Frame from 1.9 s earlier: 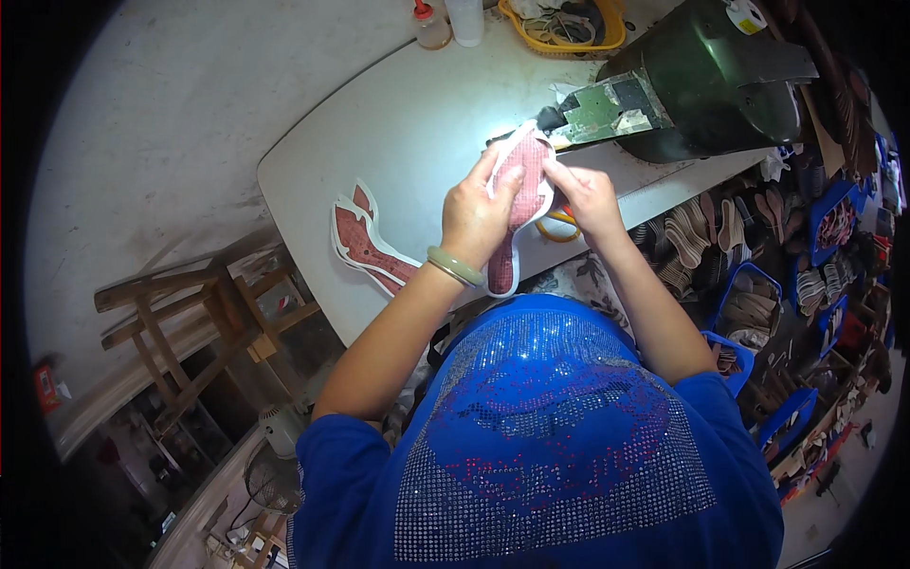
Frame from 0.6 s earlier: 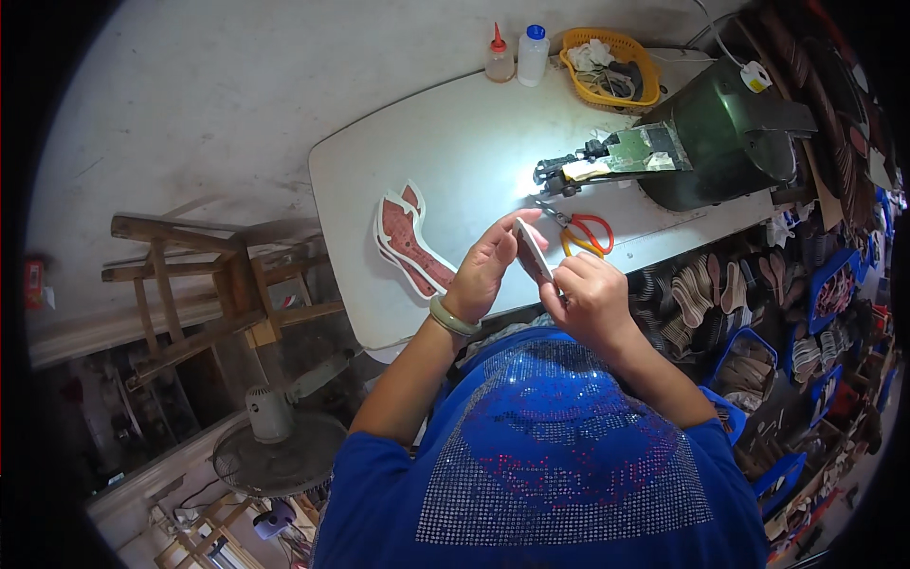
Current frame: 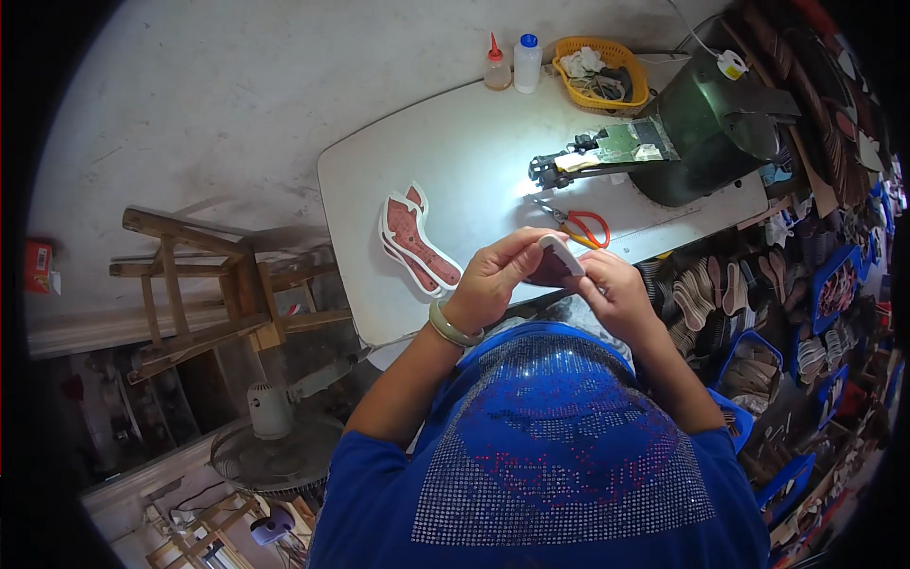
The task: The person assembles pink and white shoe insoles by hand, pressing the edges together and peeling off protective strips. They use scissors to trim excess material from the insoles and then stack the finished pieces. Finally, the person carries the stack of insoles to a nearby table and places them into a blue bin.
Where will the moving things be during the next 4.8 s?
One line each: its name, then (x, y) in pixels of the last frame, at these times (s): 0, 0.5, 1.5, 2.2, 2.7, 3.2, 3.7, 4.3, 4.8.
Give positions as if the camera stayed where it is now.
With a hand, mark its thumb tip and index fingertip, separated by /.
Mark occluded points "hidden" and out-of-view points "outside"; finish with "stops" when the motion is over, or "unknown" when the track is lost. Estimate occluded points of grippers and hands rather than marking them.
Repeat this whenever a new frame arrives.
pink insole with white edging: (552, 266) (517, 289) (505, 278) (509, 277) (505, 265) (513, 275) (472, 262) (466, 266) (462, 251)
left hand: (536, 254)/(559, 235) (480, 253)/(530, 216) (476, 256)/(498, 213) (476, 251)/(500, 210) (485, 246)/(493, 207) (473, 237)/(514, 213) (527, 274)/(499, 201) (534, 284)/(516, 217) (542, 292)/(533, 228)
right hand: (576, 281)/(574, 278) (528, 263)/(540, 249) (511, 244)/(512, 236) (512, 242)/(509, 229) (508, 226)/(512, 226) (523, 222)/(517, 224) (525, 256)/(515, 243) (528, 268)/(521, 266) (537, 264)/(529, 264)

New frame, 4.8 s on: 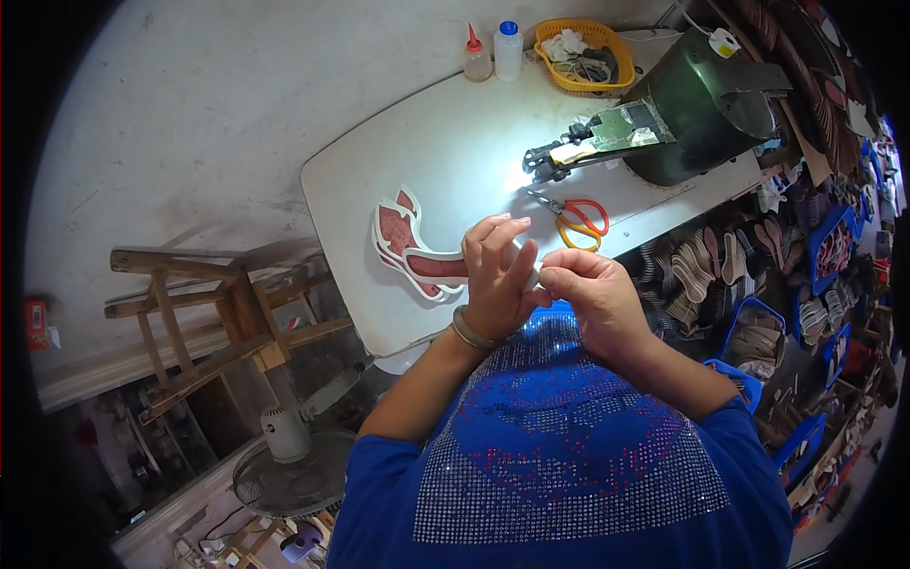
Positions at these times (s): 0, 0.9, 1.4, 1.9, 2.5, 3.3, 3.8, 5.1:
pink insole with white edging: (468, 265) (489, 276) (477, 274) (472, 276) (541, 275) (561, 298) (558, 293) (514, 303)
left hand: (554, 298)/(540, 235) (515, 282)/(509, 207) (552, 312)/(537, 226) (541, 320)/(539, 243) (542, 278)/(552, 237) (559, 285)/(570, 279) (556, 280)/(568, 272) (505, 278)/(510, 303)
right hand: (548, 271)/(538, 270) (536, 294)/(546, 296) (554, 274)/(543, 273) (557, 275)/(537, 288) (570, 265)/(568, 269) (570, 261)/(566, 254) (564, 261)/(554, 260) (555, 233)/(572, 201)

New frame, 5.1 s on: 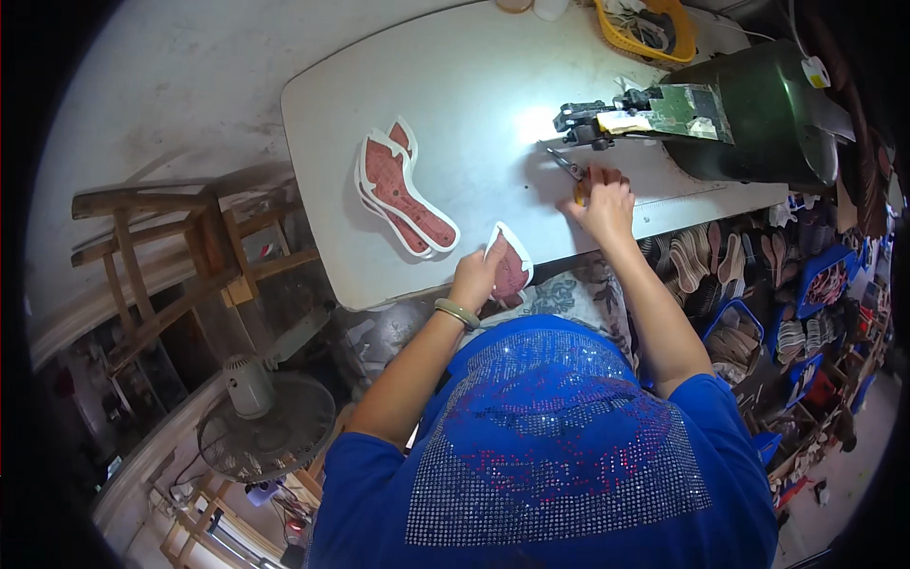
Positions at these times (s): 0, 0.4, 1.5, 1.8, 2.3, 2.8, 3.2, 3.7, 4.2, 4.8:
pink insole with white edging: (509, 269) (507, 275) (505, 289) (505, 288) (505, 290) (506, 286) (504, 283) (511, 289) (527, 300) (381, 201)
scissors with red and yellow handles: (580, 178) (555, 194) (511, 213) (504, 217) (492, 235) (486, 227) (495, 235) (532, 192) stops
left hand: (504, 241)/(504, 267) (494, 248)/(509, 269) (491, 260)/(500, 283) (492, 259)/(497, 280) (490, 260)/(499, 285) (492, 262)/(496, 285) (492, 260)/(494, 281) (500, 280)/(508, 292) (517, 274)/(530, 257) (319, 187)/(345, 164)
right hand: (568, 199)/(594, 167) (552, 202)/(556, 173) (507, 224)/(510, 194) (501, 236)/(504, 205) (494, 252)/(491, 225) (498, 246)/(492, 219) (492, 254)/(490, 227) (540, 197)/(548, 172) (513, 269)/(498, 281) (408, 202)/(408, 198)

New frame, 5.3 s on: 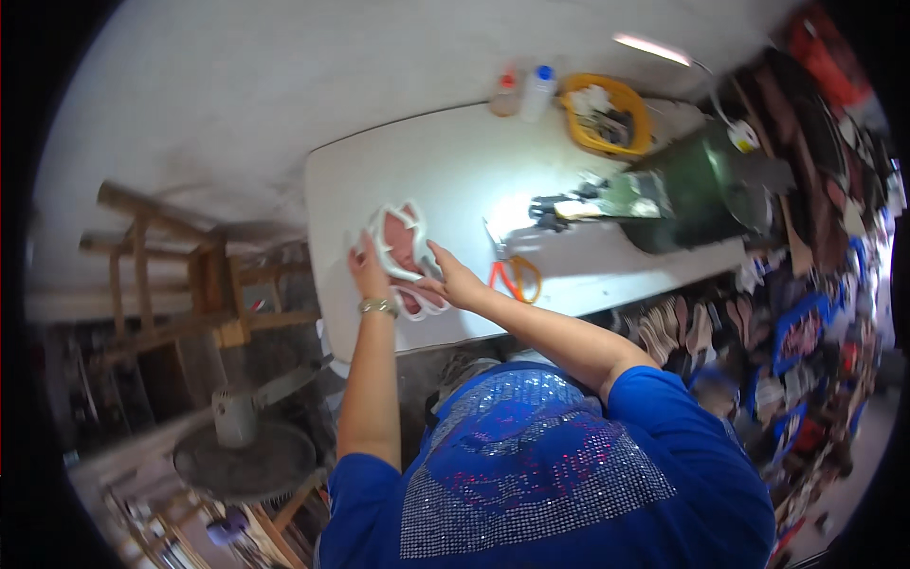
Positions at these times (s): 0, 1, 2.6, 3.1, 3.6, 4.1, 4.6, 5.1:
stack of pink and white insoles: (411, 267) (431, 262) (439, 273) (427, 276) (464, 309) (477, 285) (479, 264) (535, 280)
left hand: (366, 237)/(359, 245) (434, 253)/(391, 246) (449, 269)/(438, 260) (461, 301)/(446, 277) (482, 336)/(476, 294) (480, 306)/(481, 282) (468, 304)/(464, 237) (491, 213)/(540, 221)
right hand: (418, 284)/(432, 242) (672, 264)/(668, 262) (451, 304)/(463, 257) (466, 311)/(453, 278) (479, 343)/(470, 309) (483, 340)/(480, 309) (485, 289)/(491, 233) (516, 241)/(565, 155)

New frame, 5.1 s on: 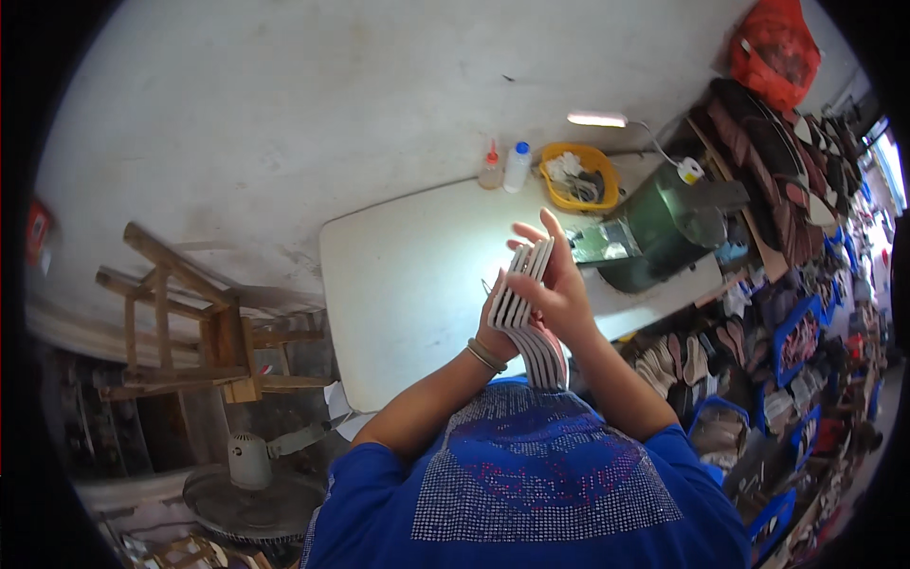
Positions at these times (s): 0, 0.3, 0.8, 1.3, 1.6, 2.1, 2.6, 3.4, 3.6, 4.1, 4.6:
stack of pink and white insoles: (528, 310) (562, 329) (590, 363) (595, 378) (606, 392) (648, 408) (643, 404) (644, 398) (635, 401) (624, 397) (619, 395)
left hand: (491, 267)/(530, 271) (535, 289)/(572, 304) (584, 329)/(601, 348) (601, 353)/(611, 375) (583, 341)/(615, 381) (648, 409)/(650, 403) (642, 425)/(649, 389) (639, 425)/(648, 386) (625, 429)/(632, 399) (621, 427)/(626, 390) (617, 425)/(625, 380)
right hand: (511, 278)/(544, 214) (564, 287)/(570, 272) (642, 307)/(617, 319) (652, 356)/(627, 339) (656, 377)/(636, 362) (686, 377)/(664, 370) (665, 396)/(666, 371) (676, 376)/(656, 361) (662, 391)/(641, 370) (647, 384)/(628, 374) (642, 369)/(624, 361)

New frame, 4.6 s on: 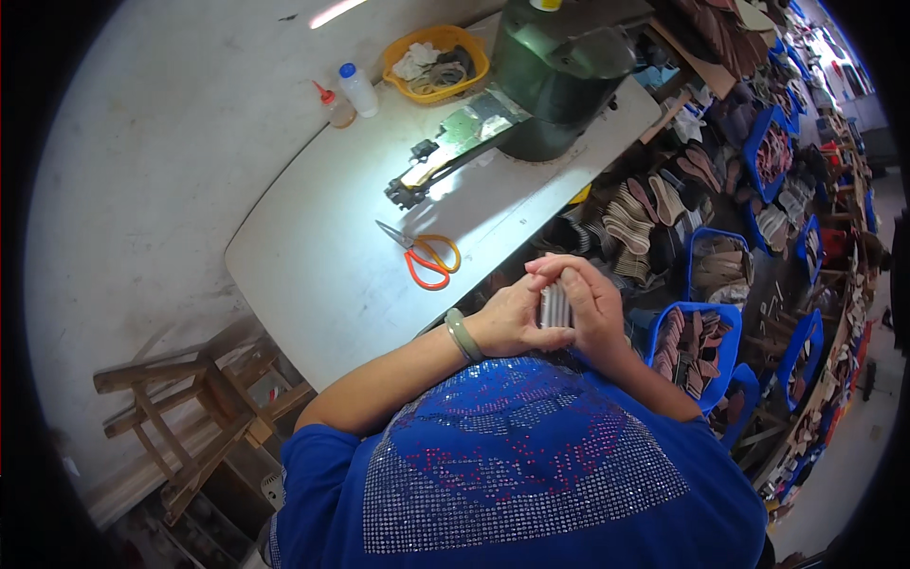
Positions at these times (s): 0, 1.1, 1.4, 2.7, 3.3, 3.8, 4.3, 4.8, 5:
stack of pink and white insoles: (556, 307) (472, 264) (495, 259) (544, 392) (598, 414) (607, 425) (583, 441) (547, 417) (558, 409)
left hand: (570, 341)/(566, 277) (461, 248)/(443, 197) (480, 242)/(461, 198) (440, 279)/(446, 255) (578, 37)/outside (566, 20)/outside (611, 226)/(636, 209) (440, 266)/(457, 248) (445, 254)/(457, 238)
right hand: (567, 272)/(542, 268) (512, 281)/(501, 279) (528, 282)/(520, 278) (546, 411)/(528, 405) (597, 436)/(582, 425) (607, 442)/(593, 428) (590, 453)/(573, 437) (542, 434)/(520, 422) (555, 429)/(531, 420)

